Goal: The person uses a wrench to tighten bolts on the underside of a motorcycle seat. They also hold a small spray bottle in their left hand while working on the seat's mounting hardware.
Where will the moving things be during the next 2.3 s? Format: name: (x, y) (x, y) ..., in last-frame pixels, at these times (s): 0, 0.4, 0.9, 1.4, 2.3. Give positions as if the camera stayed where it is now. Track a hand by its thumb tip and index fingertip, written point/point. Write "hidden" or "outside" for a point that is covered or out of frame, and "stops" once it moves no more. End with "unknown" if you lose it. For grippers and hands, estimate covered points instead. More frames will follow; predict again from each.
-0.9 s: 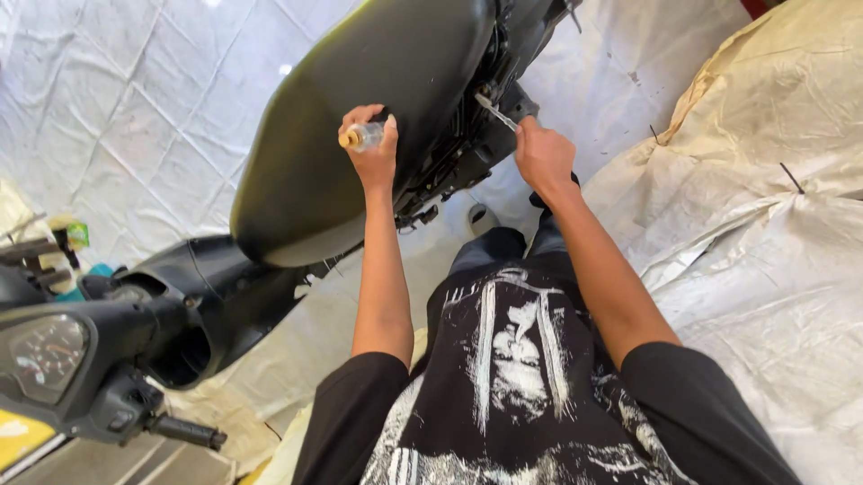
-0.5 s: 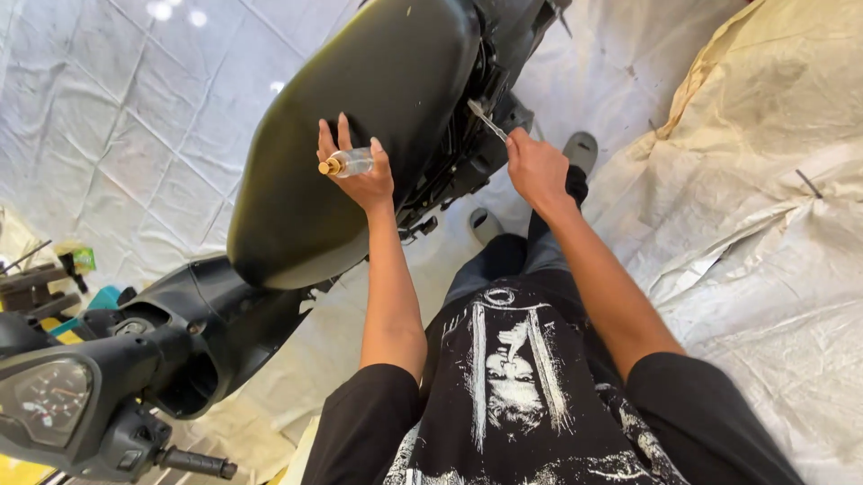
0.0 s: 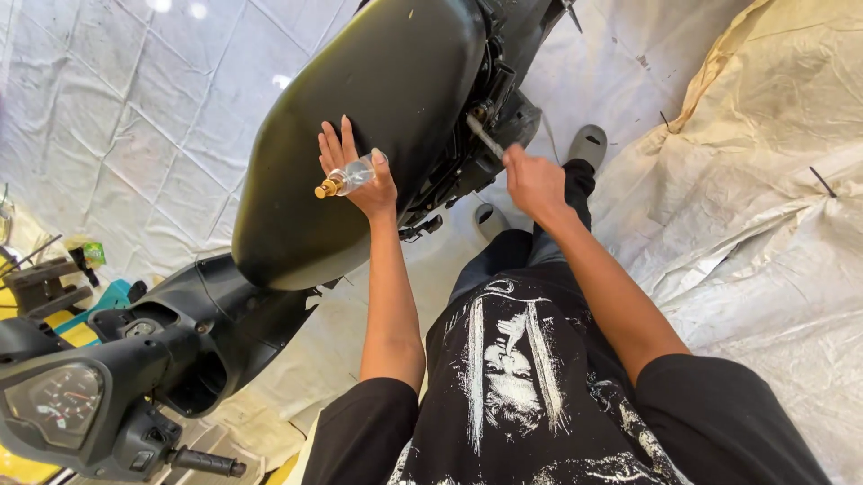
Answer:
slim silvery wrench-like tool: (487, 139) (478, 137) (472, 157) (478, 137) (475, 148)
right hand: (508, 158)/(515, 163) (487, 163)/(486, 172) (483, 178)/(482, 194) (487, 163)/(491, 175) (485, 170)/(490, 181)

